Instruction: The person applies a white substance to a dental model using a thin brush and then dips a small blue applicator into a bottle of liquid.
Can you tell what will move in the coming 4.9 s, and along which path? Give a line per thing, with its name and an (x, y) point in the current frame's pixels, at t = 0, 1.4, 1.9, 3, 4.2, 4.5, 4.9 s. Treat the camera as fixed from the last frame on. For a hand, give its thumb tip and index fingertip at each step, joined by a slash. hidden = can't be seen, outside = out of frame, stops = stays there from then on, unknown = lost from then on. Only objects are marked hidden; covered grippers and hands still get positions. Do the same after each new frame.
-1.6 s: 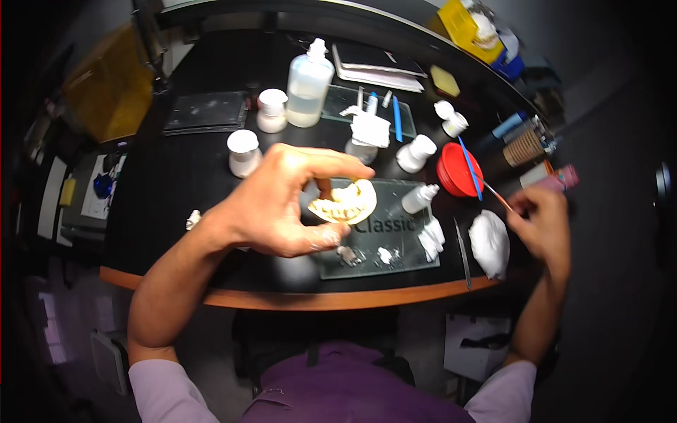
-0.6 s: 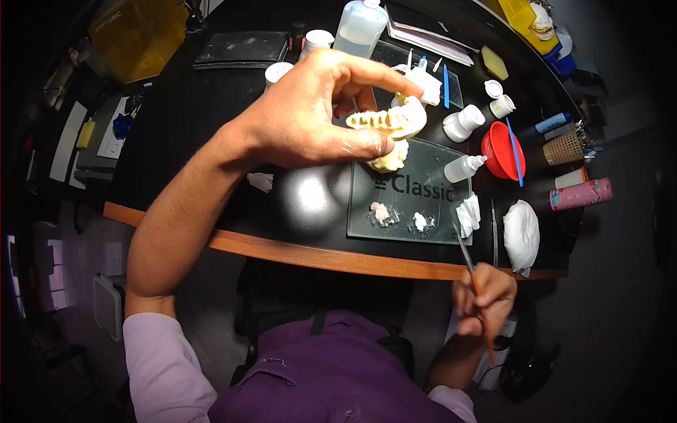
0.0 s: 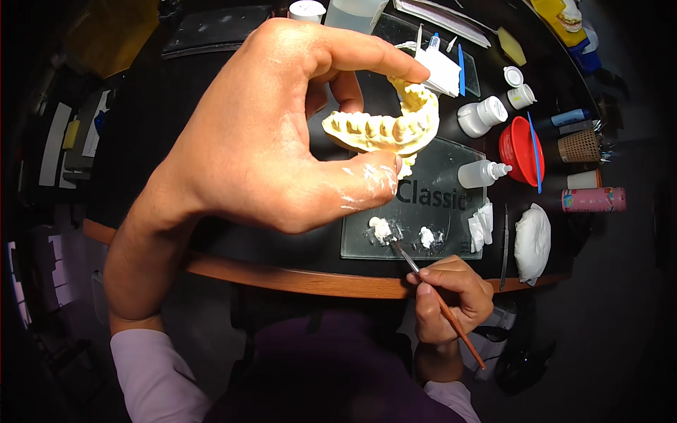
yellow dental arch model: (389, 127) (389, 144) (398, 171) (400, 186) (397, 187) stops
thin brush with reddish-brown handle: (441, 305) (439, 299) (479, 311) (454, 310) stops
left hand: (355, 166)/(401, 82) (347, 179)/(413, 94) (372, 212)/(430, 126) (372, 221)/(443, 135) (369, 220)/(440, 138) (366, 221)/(440, 138) unknown
right hand: (421, 280)/(424, 271) (418, 275)/(418, 262) (463, 301)/(473, 277) (409, 249)/(442, 254) (401, 252)/(438, 255) stops

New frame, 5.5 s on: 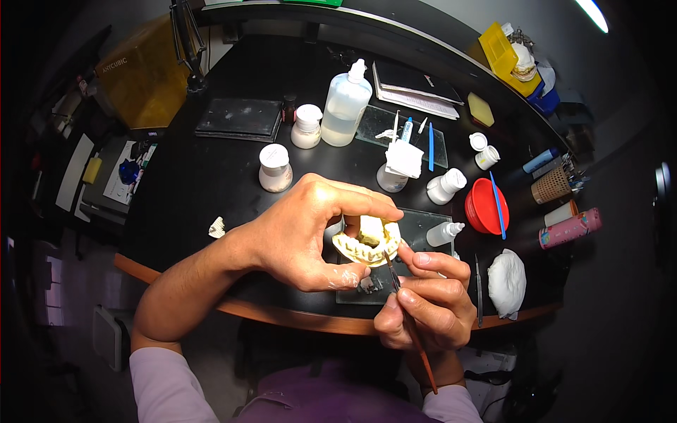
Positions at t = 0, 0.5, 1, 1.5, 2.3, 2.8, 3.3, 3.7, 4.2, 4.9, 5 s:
yellow dental arch model: (368, 251) (368, 251) (368, 251) (367, 251) (365, 252) (366, 252) (365, 251) (364, 253) (367, 253) (366, 224) (364, 224)
thin brush with reddish-brown handle: (413, 326) (412, 325) (411, 325) (429, 321) (411, 322) (411, 324) (410, 324) (409, 325) (417, 324) (426, 340) (424, 341)
left hand: (349, 272)/(397, 214) (349, 273)/(397, 214) (350, 274)/(396, 215) (346, 272)/(395, 211) (347, 274)/(396, 213) (346, 274)/(394, 213) (346, 272)/(393, 213) (344, 271)/(392, 214) (344, 272)/(395, 215) (346, 251)/(381, 184) (346, 249)/(381, 181)

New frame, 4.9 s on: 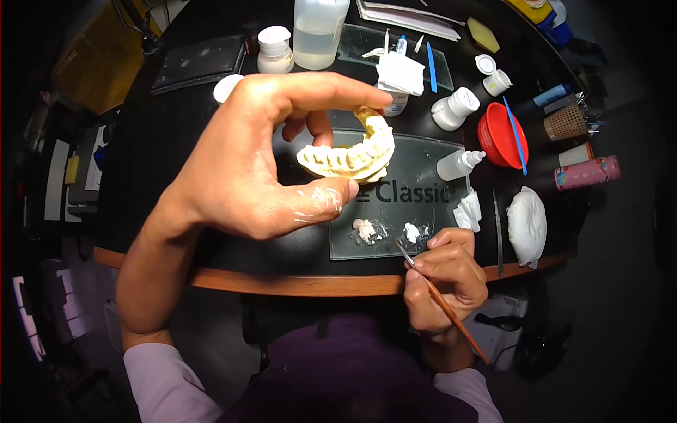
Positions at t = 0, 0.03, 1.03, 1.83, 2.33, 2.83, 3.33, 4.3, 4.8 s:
yellow dental arch model: (353, 159) (351, 159) (350, 166) (358, 184) (356, 186) (355, 192) stops
thin brush with reddish-brown handle: (442, 304) (440, 304) (421, 301) (462, 289) (430, 282) (428, 287) stops
left hand: (329, 198)/(370, 105) (329, 196)/(370, 100) (308, 209)/(374, 108) (330, 217)/(387, 126) (328, 218)/(392, 122) (327, 220)/(394, 125) stops
right hand: (416, 268)/(421, 267) (412, 269)/(415, 269) (394, 271)/(395, 266) (424, 261)/(441, 248) (385, 237)/(407, 224) (379, 241)/(399, 235) (375, 241)/(400, 235) stops

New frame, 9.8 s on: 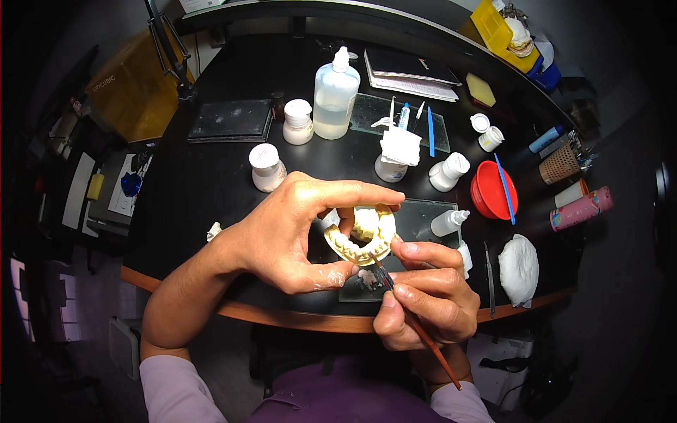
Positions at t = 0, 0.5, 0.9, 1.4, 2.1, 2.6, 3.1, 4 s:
yellow dental arch model: (364, 250) (362, 251) (362, 250) (364, 247) (361, 229) (361, 226) (361, 227) (376, 244)
thin brush with reddish-brown handle: (415, 323) (419, 319) (417, 320) (445, 327) (443, 333) (441, 326) (444, 330) (435, 309)
left hand: (341, 272)/(396, 196) (345, 274)/(394, 195) (344, 273)/(394, 195) (339, 272)/(389, 197) (347, 261)/(365, 172) (349, 257)/(366, 171) (342, 253)/(373, 176) (357, 267)/(399, 192)
right hand: (381, 288)/(394, 287) (383, 282)/(400, 280) (378, 284)/(396, 281) (415, 294)/(434, 292) (424, 314)/(431, 314) (422, 309)/(429, 309) (423, 306)/(430, 307) (397, 283)/(416, 269)

